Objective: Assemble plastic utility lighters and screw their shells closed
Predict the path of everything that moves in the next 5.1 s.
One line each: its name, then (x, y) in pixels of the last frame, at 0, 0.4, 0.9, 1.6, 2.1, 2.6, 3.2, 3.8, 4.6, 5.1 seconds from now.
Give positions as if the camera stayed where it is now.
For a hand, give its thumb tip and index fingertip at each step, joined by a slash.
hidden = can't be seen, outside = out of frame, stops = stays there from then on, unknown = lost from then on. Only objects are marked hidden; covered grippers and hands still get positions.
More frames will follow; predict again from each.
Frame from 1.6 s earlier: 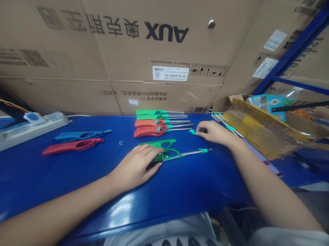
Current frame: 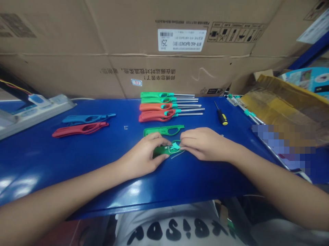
green lighter body with metal tube: (170, 150) (169, 149) (170, 147) (171, 147) (173, 148) (175, 147) (176, 146) (176, 146) (170, 149) (170, 147)
left hand: (168, 154)/(172, 147) (167, 153)/(172, 143) (173, 150)/(173, 143) (171, 149)/(172, 138) (158, 157)/(174, 138) (163, 151)/(177, 138) (164, 152)/(177, 140) (165, 152)/(177, 140) (170, 133)/(168, 135) (161, 128)/(167, 138)
right hand: (182, 146)/(185, 150) (182, 149)/(184, 152) (178, 152)/(178, 137) (225, 100)/(233, 95) (238, 111)/(239, 102) (239, 109)/(236, 104) (232, 106)/(237, 102) (229, 105)/(233, 104) (176, 155)/(169, 145) (182, 157)/(180, 157)

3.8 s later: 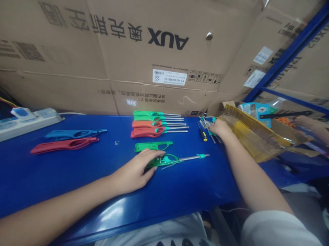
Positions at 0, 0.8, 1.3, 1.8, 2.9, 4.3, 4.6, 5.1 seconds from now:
clear lighter fuel tank: hidden (148, 146) (148, 148) (153, 150) (154, 157) stops
left hand: (155, 166)/(166, 155) (161, 148)/(158, 150) (153, 143)/(158, 153) (159, 149)/(158, 150) (161, 160)/(160, 157) (162, 161)/(160, 159) stops
right hand: (208, 125)/(211, 124) (165, 168)/(159, 159) (171, 171)/(169, 171) (167, 166)/(167, 166) (164, 156)/(161, 155) (162, 155)/(167, 157) stops

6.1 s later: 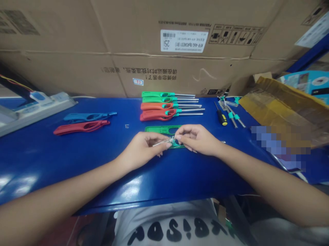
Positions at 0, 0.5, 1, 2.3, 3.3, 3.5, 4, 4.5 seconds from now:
left hand: (173, 145)/(172, 143) (172, 146)/(174, 143) (172, 146)/(174, 143) (170, 144)/(173, 141) (162, 147)/(163, 145) (162, 147)/(163, 146) (161, 146)/(162, 148) (160, 143)/(159, 147)
right hand: (174, 137)/(177, 140) (173, 140)/(177, 141) (173, 139)/(177, 141) (172, 138)/(175, 141) (176, 130)/(174, 135) (176, 132)/(175, 135) (175, 134)/(174, 136) (175, 135)/(173, 137)

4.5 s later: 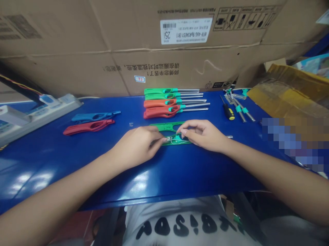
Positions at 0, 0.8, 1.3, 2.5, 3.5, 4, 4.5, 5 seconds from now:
small teal trigger: (178, 139) (178, 138) (178, 139) (178, 138) (178, 136) (179, 133) stops
left hand: (164, 140)/(164, 144) (165, 143)/(165, 143) (166, 145)/(166, 141) (165, 142)/(165, 140) (164, 142)/(166, 139) (161, 140)/(164, 139) (168, 140)/(176, 132) (167, 141)/(180, 136)
right hand: (179, 132)/(178, 134) (180, 133)/(178, 135) (179, 133)/(177, 135) (180, 133)/(178, 135) (181, 135)/(177, 135) (182, 145)/(169, 137) (189, 131)/(187, 129) (187, 136)/(186, 137)

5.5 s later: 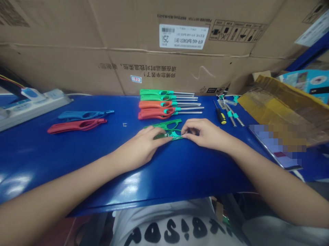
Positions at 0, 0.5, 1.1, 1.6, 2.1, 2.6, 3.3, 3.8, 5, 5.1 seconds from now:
green lighter shell cover: (164, 125) (164, 125) (164, 125) (164, 125) (165, 126) (171, 121) (170, 136) stops
left hand: (158, 143)/(173, 139) (156, 143)/(175, 140) (156, 143)/(175, 140) (156, 144)/(174, 140) (158, 143)/(173, 140) (159, 134)/(166, 122) (161, 142)/(166, 135) (162, 142)/(166, 133) (163, 142)/(164, 138) (163, 141)/(164, 138)
right hand: (184, 135)/(183, 136) (183, 135)/(182, 138) (188, 134)/(187, 136) (188, 137)/(190, 138) (185, 129)/(176, 128) (184, 122)/(187, 122) (178, 142)/(173, 133) (179, 141)/(174, 133) (180, 142)/(177, 139) (180, 140)/(178, 138)

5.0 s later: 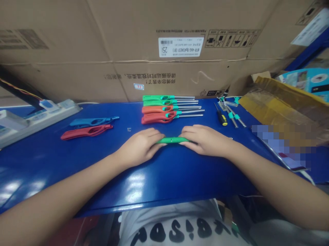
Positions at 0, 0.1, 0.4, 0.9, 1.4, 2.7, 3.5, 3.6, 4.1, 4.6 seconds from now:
green lighter body with metal tube: (172, 141) (172, 140) (173, 133) (171, 144) (170, 148) (171, 143) (171, 144) (172, 144) (166, 135) (172, 139)
green lighter shell cover: (172, 139) (172, 138) (172, 132) (170, 143) (169, 147) (171, 141) (171, 143) (172, 143) (165, 134) (171, 138)
left hand: (165, 144)/(167, 141) (166, 144)/(167, 141) (164, 138)/(164, 134) (169, 151)/(168, 140) (171, 154)/(168, 149) (168, 147)/(167, 143) (169, 149)/(171, 138) (170, 148)/(171, 139) (163, 140)/(163, 134) (167, 146)/(168, 138)
right hand: (182, 144)/(179, 142) (182, 142)/(180, 140) (184, 135)/(185, 134) (180, 143)/(183, 145) (178, 150)/(174, 146) (182, 143)/(183, 142) (179, 142)/(179, 143) (178, 142)/(177, 142) (195, 129)/(195, 123) (183, 139)/(180, 135)

